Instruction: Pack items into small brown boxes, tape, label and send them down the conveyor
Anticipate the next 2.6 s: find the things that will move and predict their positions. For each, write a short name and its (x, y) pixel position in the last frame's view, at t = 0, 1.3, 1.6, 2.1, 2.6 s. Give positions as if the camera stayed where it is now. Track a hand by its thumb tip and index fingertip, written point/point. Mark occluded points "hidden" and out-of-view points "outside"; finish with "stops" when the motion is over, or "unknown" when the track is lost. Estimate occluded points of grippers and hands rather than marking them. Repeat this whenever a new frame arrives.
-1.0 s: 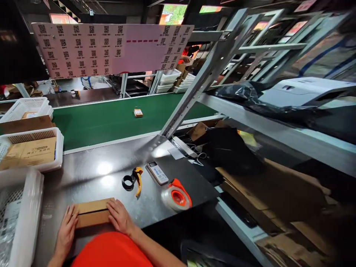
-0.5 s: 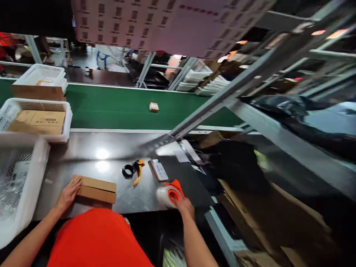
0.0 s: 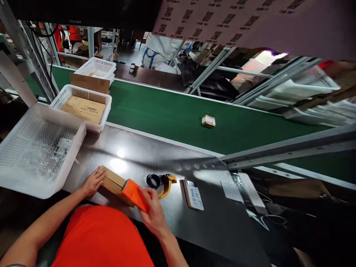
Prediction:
orange tape dispenser with clear tape: (136, 196) (123, 190) (120, 188) (117, 187) (124, 187)
right hand: (141, 206)/(137, 188) (131, 200)/(125, 185) (129, 198)/(123, 185) (124, 194)/(119, 183) (126, 199)/(122, 185)

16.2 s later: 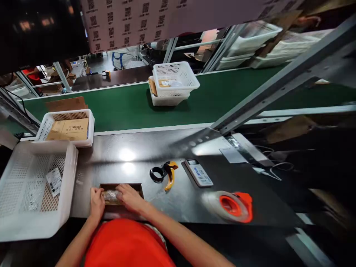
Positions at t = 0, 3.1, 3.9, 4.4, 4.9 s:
orange tape dispenser with clear tape: (231, 206) (139, 203) (137, 203) (134, 204) (132, 202)
right hand: (123, 197)/(119, 196) (146, 212)/(134, 200) (143, 209)/(133, 200) (141, 210)/(131, 200) (139, 209)/(131, 200)

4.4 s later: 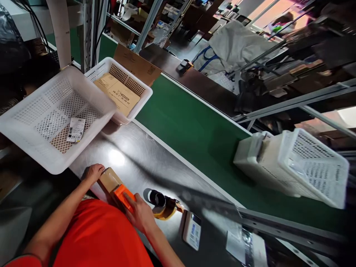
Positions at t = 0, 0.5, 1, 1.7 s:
small brown cardboard box: (112, 185) (112, 183) (114, 186) (117, 191)
orange tape dispenser with clear tape: (125, 198) (125, 196) (128, 200) (141, 223)
left hand: (103, 168)/(104, 172) (103, 169)/(104, 170) (113, 162)/(108, 164) (112, 160)/(106, 163)
right hand: (129, 209)/(124, 193) (128, 207)/(124, 192) (130, 214)/(127, 198) (144, 236)/(138, 218)

